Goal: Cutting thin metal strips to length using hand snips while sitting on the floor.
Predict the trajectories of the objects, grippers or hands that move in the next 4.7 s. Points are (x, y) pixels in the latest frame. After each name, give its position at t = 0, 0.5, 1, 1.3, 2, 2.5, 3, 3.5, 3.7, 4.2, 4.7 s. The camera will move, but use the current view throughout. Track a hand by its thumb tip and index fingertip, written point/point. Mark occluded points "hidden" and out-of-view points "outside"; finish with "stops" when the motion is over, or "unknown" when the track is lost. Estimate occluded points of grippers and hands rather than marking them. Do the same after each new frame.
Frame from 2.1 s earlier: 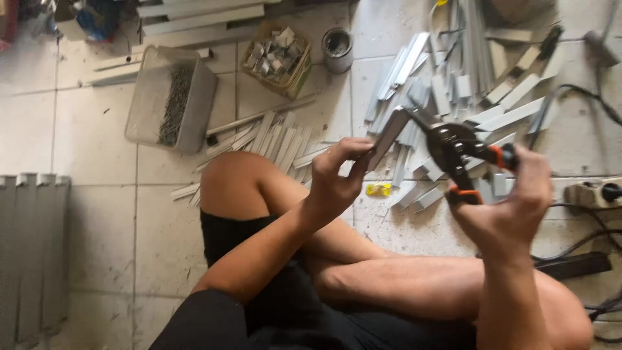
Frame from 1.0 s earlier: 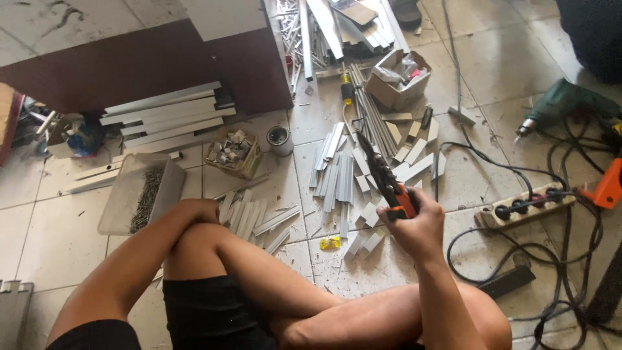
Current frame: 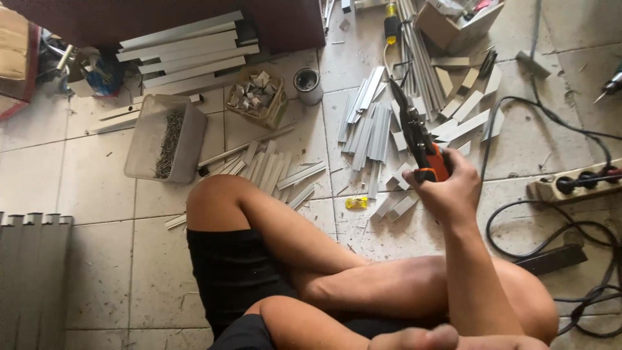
orange and black tin snips: (416, 133) (409, 137) (450, 122) (454, 118) (391, 152) (386, 158) (408, 135) (410, 132) (412, 128) (410, 136) (390, 155)
short aluminium strip: hidden hidden hidden (338, 123) (334, 148) (329, 154) (267, 148) hidden hidden hidden hidden
short aluminium strip: hidden hidden hidden hidden hidden hidden hidden hidden (341, 102) (331, 132) (337, 150)
right hand: (410, 175)/(430, 155) (405, 175)/(425, 155) (421, 162)/(446, 145) (423, 161)/(446, 145) (402, 182)/(430, 152) (391, 185)/(415, 160) (410, 167)/(428, 152) (414, 172)/(433, 150) (419, 172)/(431, 152) (409, 176)/(432, 156) (398, 186)/(423, 154)

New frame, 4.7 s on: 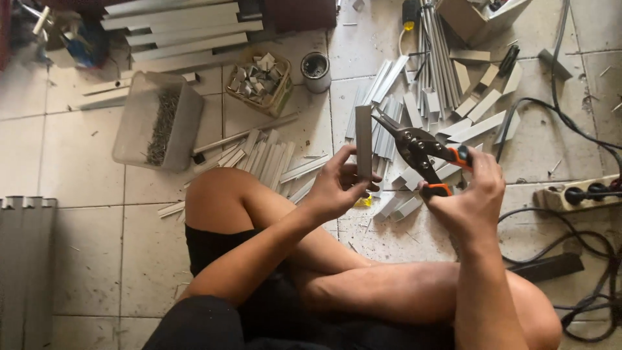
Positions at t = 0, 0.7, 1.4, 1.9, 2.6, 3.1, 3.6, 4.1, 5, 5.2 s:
orange and black tin snips: (420, 151) (417, 153) (439, 131) (446, 123) (447, 127) (420, 160) (415, 162) (416, 163) (457, 120) (462, 121)
short aluminium strip: (363, 144) (363, 154) (273, 166) hidden hidden hidden hidden hidden hidden hidden
short aluminium strip: (378, 83) (378, 83) (378, 83) (374, 81) (363, 86) (353, 149) (344, 158) (342, 158) hidden hidden
small bunch of aluminium strips: (305, 169) (305, 169) (305, 169) (305, 169) (305, 169) (305, 169) (305, 169) (305, 169) (300, 183) (285, 184)
left hand: (367, 185)/(366, 156) (364, 185)/(368, 162) (249, 173)/(250, 166) (359, 98)/(347, 92) (351, 114)/(347, 114) (345, 187)/(352, 187) (348, 195)/(348, 197) (342, 189)/(342, 190) (313, 179)/(328, 161) (296, 178)/(290, 175)
right hand: (426, 185)/(458, 153) (421, 182)/(452, 156) (439, 166)/(462, 152) (460, 170)/(469, 147) (454, 173)/(471, 152) (421, 190)/(455, 159) (413, 189)/(446, 162) (426, 183)/(438, 169) (445, 162)/(474, 150) (447, 163)/(478, 149)

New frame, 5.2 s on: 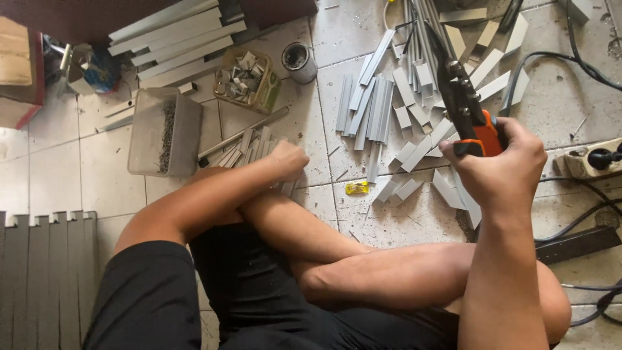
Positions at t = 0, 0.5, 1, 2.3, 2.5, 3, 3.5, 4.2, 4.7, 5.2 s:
orange and black tin snips: (461, 96) (478, 88) (464, 101) (397, 162) (396, 163) (424, 121) (421, 121) (440, 111) (417, 129) (389, 158)
short aluminium strip: (377, 57) (383, 40) (387, 65) (273, 153) (275, 153) (278, 133) hidden hidden hidden hidden
short aluminium strip: (361, 83) (361, 83) (361, 83) (361, 83) (361, 83) (361, 83) (361, 83) (358, 82) (306, 104) (250, 154)
left hand: (301, 170)/(295, 168) (385, 53)/(372, 41) (388, 85)/(391, 72) (328, 153)/(332, 178) (330, 155)/(329, 179) (296, 132)/(301, 126) (307, 116)/(299, 115) (364, 89)/(355, 82) (337, 121)/(338, 107) (323, 152)/(324, 149)
right hand: (446, 145)/(482, 127) (455, 138)/(490, 121) (463, 151)/(498, 123) (399, 187)/(431, 154) (398, 188)/(423, 158) (430, 158)/(456, 141) (426, 164)/(451, 142) (433, 158)/(464, 136) (420, 168)/(455, 133) (399, 177)/(425, 151)

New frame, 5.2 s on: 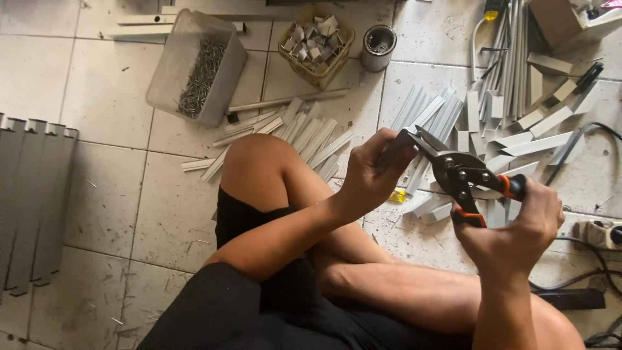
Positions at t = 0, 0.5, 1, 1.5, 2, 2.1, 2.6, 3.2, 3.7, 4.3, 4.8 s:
orange and black tin snips: (460, 175) (451, 173) (478, 143) (508, 137) (527, 136) (526, 139) (478, 162) (469, 168) (467, 167) (483, 159) (440, 174)
short aluminium strip: (397, 148) (381, 150) (337, 118) hidden hidden hidden hidden hidden hidden hidden hidden
short aluminium strip: (426, 116) (426, 116) (426, 116) (426, 116) (429, 109) (436, 100) (446, 154) (414, 161) (409, 160) (385, 135) (353, 114)
left hand: (413, 154)/(411, 150) (407, 154)/(407, 147) (335, 119)/(337, 116) (372, 120)/(366, 108) (412, 111)/(407, 108) (417, 107)/(410, 105) (426, 151)/(434, 132) (419, 166)/(428, 148) (416, 166)/(425, 149) (389, 135)/(393, 115) (346, 105)/(348, 95)
right hand: (463, 196)/(507, 180) (450, 193)/(488, 178) (475, 179)/(503, 167) (497, 183)/(533, 166) (506, 183)/(541, 170) (508, 185)/(539, 173) (472, 201)/(515, 179) (463, 194)/(506, 180) (464, 196)/(501, 181) (476, 193)/(507, 177) (451, 201)/(487, 172)

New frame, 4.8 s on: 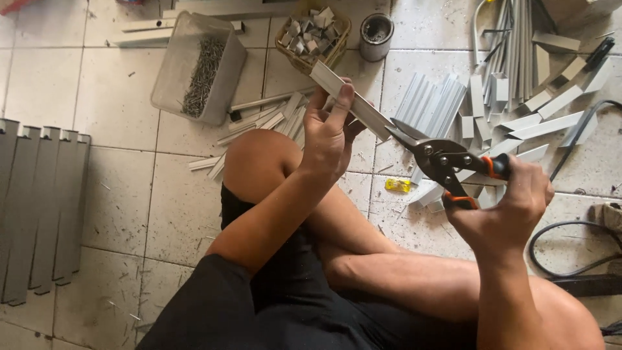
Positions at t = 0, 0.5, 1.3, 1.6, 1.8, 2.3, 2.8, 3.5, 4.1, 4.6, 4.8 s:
orange and black tin snips: (445, 161) (442, 161) (506, 134) (519, 123) (518, 123) (484, 140) (485, 150) (487, 149) (499, 148) (496, 135) (501, 135)
short aluminium strip: hidden hidden (396, 97) (396, 97) (395, 94) (452, 128) (433, 124) (433, 130) (423, 119) hidden hidden
left hand: (346, 93)/(348, 84) (347, 93)/(351, 88) (377, 113)/(373, 87) (388, 103)/(383, 80) (385, 97)/(384, 85) (424, 136)/(431, 120) (417, 143)/(429, 119) (419, 149)/(430, 125) (404, 137)/(418, 113) (307, 116)/(306, 117) (382, 119)/(375, 102)
right hand: (456, 189)/(494, 158) (453, 178)/(483, 164) (490, 175)/(535, 154) (494, 174)/(540, 156) (500, 177)/(540, 156) (486, 177)/(532, 157) (482, 175)/(528, 162) (479, 178)/(527, 164) (504, 172)/(525, 166) (492, 176)/(527, 162) (493, 177)/(530, 163)

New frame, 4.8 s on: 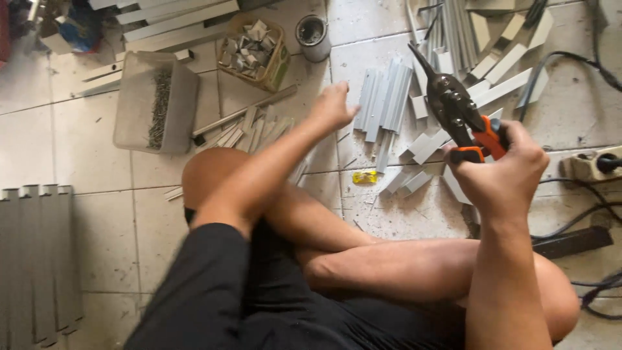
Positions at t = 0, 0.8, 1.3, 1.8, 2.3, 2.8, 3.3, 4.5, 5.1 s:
orange and black tin snips: (453, 105) (450, 115) (439, 128) (435, 131) (448, 129) (457, 114) (457, 113) (432, 131) (427, 131)
short aluminium strip: (363, 99) (348, 77) (367, 108) (356, 105) (351, 106) (302, 138) (321, 127) stops
short aluminium strip: hidden hidden (365, 96) (365, 96) (365, 96) (365, 96) (369, 102) (316, 116) (318, 119)
left hand: (352, 109)/(342, 93) (345, 85)/(363, 95) (380, 125)/(394, 108) (372, 116)/(389, 134) (369, 121)/(380, 136) (282, 134)/(282, 133) (368, 114)/(363, 104) (357, 139)/(361, 133) (355, 138)/(359, 132)
right hand: (453, 148)/(486, 128) (442, 158)/(476, 133) (441, 157)/(483, 126) (436, 159)/(472, 131) (452, 145)/(474, 132) (455, 147)/(483, 130) (453, 150)/(482, 133) (433, 158)/(469, 131) (432, 161)/(457, 136)

